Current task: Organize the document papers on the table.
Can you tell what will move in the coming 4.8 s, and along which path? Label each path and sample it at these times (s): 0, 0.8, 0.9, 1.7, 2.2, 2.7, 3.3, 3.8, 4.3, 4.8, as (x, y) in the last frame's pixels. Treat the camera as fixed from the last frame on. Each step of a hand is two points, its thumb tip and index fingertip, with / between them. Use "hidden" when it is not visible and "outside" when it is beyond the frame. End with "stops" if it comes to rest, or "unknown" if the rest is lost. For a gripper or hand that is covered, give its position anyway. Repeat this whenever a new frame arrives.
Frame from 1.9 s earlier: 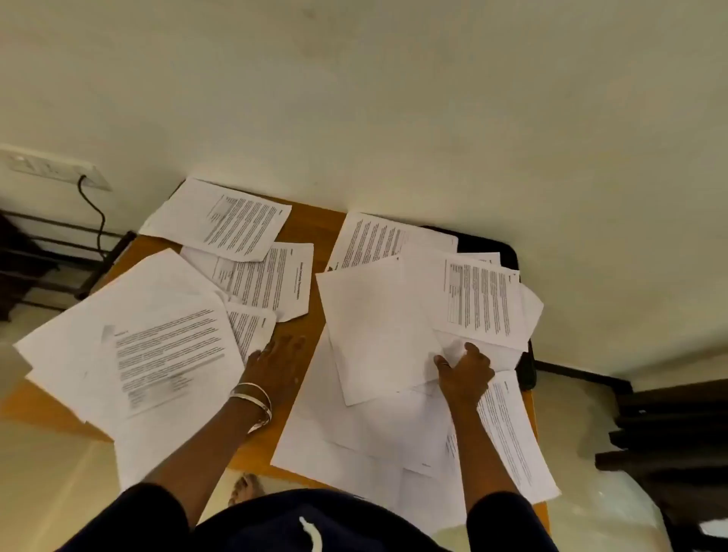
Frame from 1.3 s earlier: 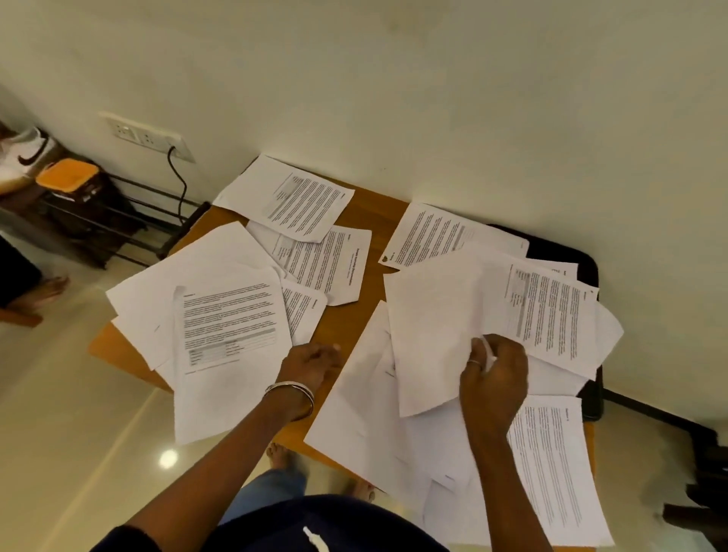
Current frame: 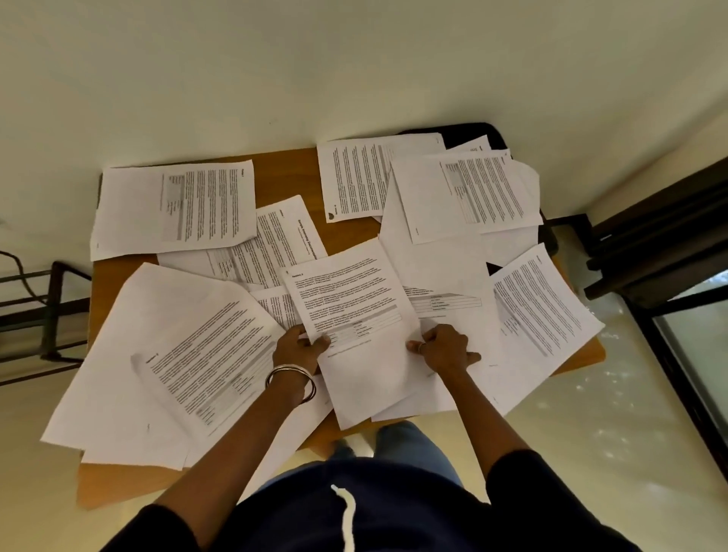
printed sheet with dark corner mark: (355, 330) (403, 297) (400, 298) (433, 291) (437, 281) (458, 272) (458, 262) (469, 255) (453, 251) (461, 231)
printed sheet with table: (466, 196) (466, 196) (466, 196) (466, 196) (471, 183) (439, 244) (437, 254) (441, 263) (421, 286) (413, 286)
printed sheet with table: (432, 259) (432, 259) (432, 259) (432, 259) (432, 259) (432, 259) (432, 259) (432, 259) (432, 259) (455, 220)
left hand: (329, 340)/(322, 331) (367, 334)/(354, 322) (359, 326)/(349, 320) (384, 334)/(353, 318) (374, 331)/(348, 319) (391, 320)/(361, 307) (385, 314)/(357, 304) (386, 311)/(352, 293) (386, 318)/(366, 311) (376, 307)/(358, 307)
right hand: (409, 342)/(424, 340) (463, 309)/(472, 308) (486, 291)/(496, 292) (515, 266)/(518, 261) (457, 238)/(468, 210) (476, 253)/(479, 265) (470, 262)/(477, 245) (473, 261)/(486, 239) (449, 260)/(452, 257) (478, 237)/(502, 231)

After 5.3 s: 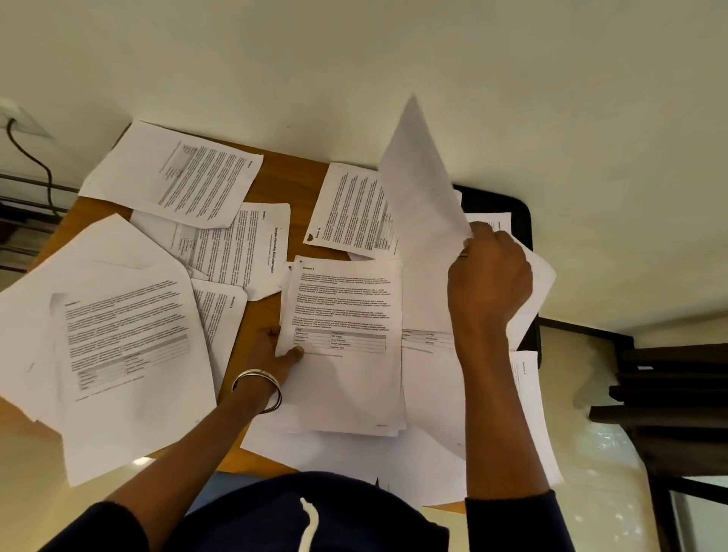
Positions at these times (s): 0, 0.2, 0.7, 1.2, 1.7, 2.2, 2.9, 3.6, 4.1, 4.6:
printed sheet with dark corner mark: (286, 298) (286, 298) (286, 298) (286, 298) (286, 298) (286, 298) (286, 298) (297, 327) (283, 331) hidden
printed sheet with table: (344, 341) (344, 341) (344, 341) (344, 341) (344, 341) (344, 341) (344, 341) (366, 323) (354, 307) (291, 315)
printed sheet with table: (423, 211) (440, 243) (406, 269) (359, 332) (363, 333) (439, 297) (463, 287) stops
printed sheet with table: (309, 450) (309, 450) (309, 450) (309, 450) (309, 450) (309, 450) (309, 450) (314, 389) (316, 386) (248, 310)
left hand: (303, 346)/(283, 330) (306, 347)/(285, 319) (326, 299)/(331, 302) (317, 348)/(309, 324) (316, 339)/(312, 322) (302, 338)/(302, 330) (298, 349)/(294, 345) (307, 364)/(284, 333) (304, 365)/(273, 330) (279, 276)/(272, 264)
right hand: (483, 246)/(481, 230) (512, 257)/(516, 247) (387, 338)/(388, 323) (389, 347)/(406, 320) (403, 343)/(415, 316) (405, 315)/(433, 297) (286, 388)/(321, 344) (392, 359)/(402, 352) (380, 354)/(391, 347) (326, 318)/(311, 323)

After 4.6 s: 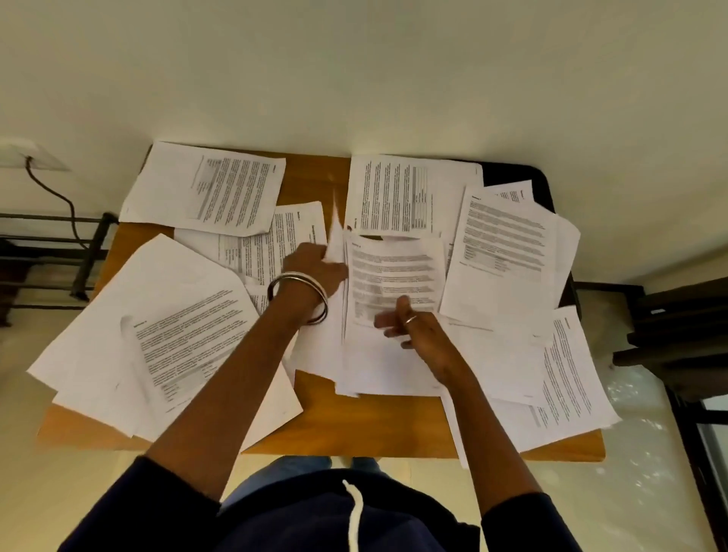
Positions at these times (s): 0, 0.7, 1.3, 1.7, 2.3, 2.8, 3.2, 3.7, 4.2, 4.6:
printed sheet with table: (324, 302) (424, 334) (443, 338) (425, 351) (372, 362) (398, 357) (408, 334) stops
printed sheet with dark corner mark: (409, 198) (409, 198) (409, 198) (409, 198) (409, 198) (409, 198) (409, 198) (392, 213) (393, 206) (366, 216)
left hand: (345, 267)/(333, 258) (362, 368)/(364, 319) (378, 343)/(353, 303) (364, 335)/(353, 341) (313, 342)/(299, 340) (351, 347)/(341, 332) (358, 354)/(332, 315) (357, 265)/(345, 259) (370, 230)/(363, 221) (319, 192)/(317, 172)
right hand: (395, 299)/(379, 307) (467, 318)/(467, 310) (481, 309)/(476, 305) (449, 307)/(442, 309) (427, 339)/(422, 322) (393, 281)/(390, 259) (400, 276)/(398, 258) (386, 257)/(394, 231) (410, 253)/(402, 235) (469, 247)/(473, 233)

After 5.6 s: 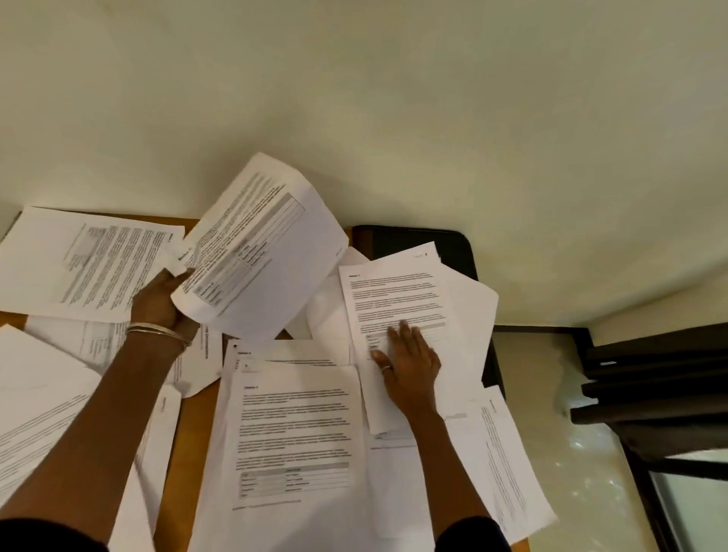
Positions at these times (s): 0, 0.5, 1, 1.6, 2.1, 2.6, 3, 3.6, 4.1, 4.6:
printed sheet with table: (400, 341) (405, 337) (414, 337) (496, 335) (503, 355) (509, 359) (506, 357) (479, 346) (489, 331) (486, 327)
printed sheet with table: (398, 467) (398, 467) (398, 467) (398, 467) (398, 467) (398, 467) (423, 430) (423, 428) (336, 337) (309, 421)
printed sheet with dark corner mark: (262, 250) (318, 400) (310, 390) (214, 379) stops
left hand: (189, 268)/(200, 251) (250, 373)/(224, 340) (361, 408)/(367, 349) (362, 407)/(347, 348) (385, 381)/(350, 385) (384, 384)/(347, 365) (375, 375)/(345, 366) (375, 351)/(364, 355) (269, 340)/(255, 342) (251, 380)/(234, 375)
right hand: (377, 347)/(390, 332) (437, 347)/(476, 340) (466, 345)/(483, 353) (539, 371)/(542, 366) (542, 399)/(542, 394) (544, 400)/(543, 394) (541, 399)/(539, 393) (515, 389)/(514, 382) (520, 381)/(518, 374) (511, 381)/(511, 375)

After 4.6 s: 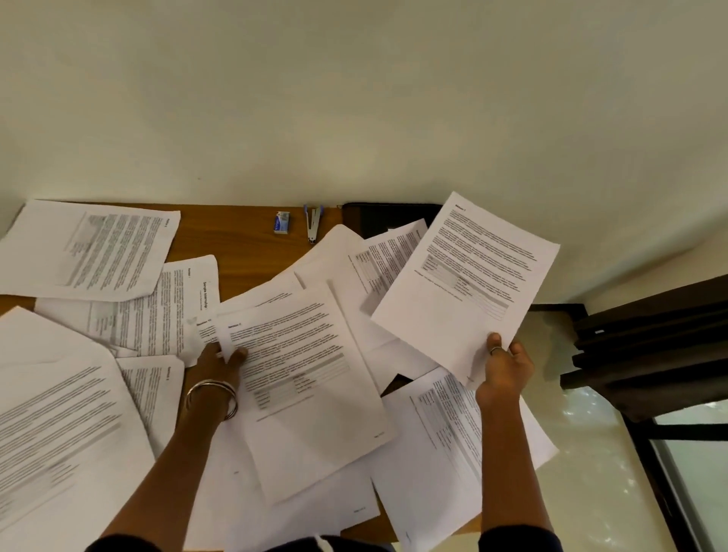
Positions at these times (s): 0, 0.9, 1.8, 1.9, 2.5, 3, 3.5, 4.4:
printed sheet with table: (466, 285) (289, 339) (260, 284) stops
printed sheet with table: (305, 385) (261, 458) stops
printed sheet with table: (375, 273) (375, 273) (388, 286) (390, 285) (412, 248) (344, 367) (331, 380) (314, 369)
printed sheet with blank back: (457, 320) (457, 320) (457, 320) (457, 320) (457, 320) (457, 320) (457, 320) (429, 274)
left hand: (247, 346)/(231, 344) (307, 391)/(305, 350) (325, 424)/(328, 347) (325, 425)/(329, 349) (328, 411)/(327, 349) (271, 339)/(281, 335) (271, 357)/(262, 347) (266, 356)/(233, 322)
right hand: (492, 334)/(493, 329) (431, 375)/(463, 366) (400, 306)/(428, 320) (396, 307)/(427, 323) (434, 232)/(440, 219) (384, 337)/(379, 320) (385, 330)/(391, 319) (362, 273)/(396, 249)

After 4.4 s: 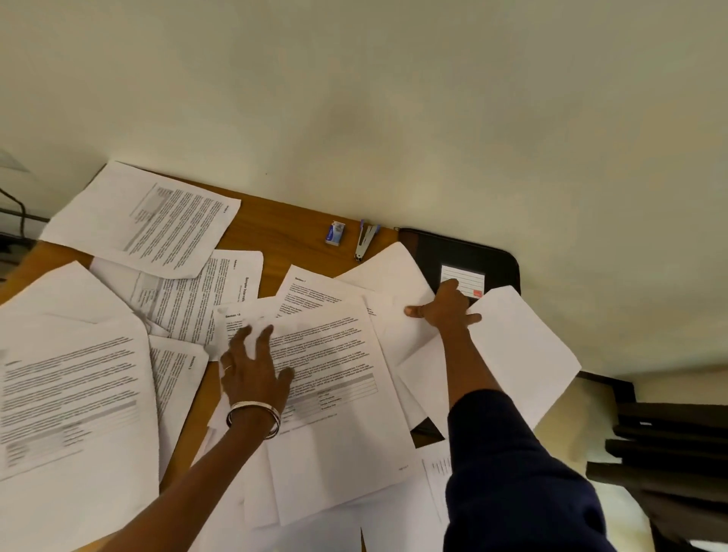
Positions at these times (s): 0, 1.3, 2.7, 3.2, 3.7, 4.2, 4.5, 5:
printed sheet with table: (336, 398) (324, 400) (297, 522) (297, 522) (297, 522) (297, 522) (307, 419) (282, 415)
printed sheet with blank back: (500, 364) (461, 376) (348, 508) (330, 490) (385, 483) (432, 532) stops
printed sheet with bold title: (392, 296) (383, 288) (383, 288) (383, 288) (458, 322) (476, 288) (403, 329) (431, 333)
left hand: (291, 372)/(268, 329) (347, 379)/(364, 343) (274, 355)/(270, 342) (248, 364)/(242, 352) (294, 354)/(291, 346) (324, 359)/(313, 335) (291, 405)/(240, 382) (257, 363)/(251, 362)
right hand: (407, 307)/(449, 289) (384, 418)/(404, 397) (461, 423)/(456, 426) (416, 357)/(453, 353) (525, 331)/(544, 327) (513, 341)/(547, 292) (395, 381)/(395, 349) (419, 387)/(425, 356)

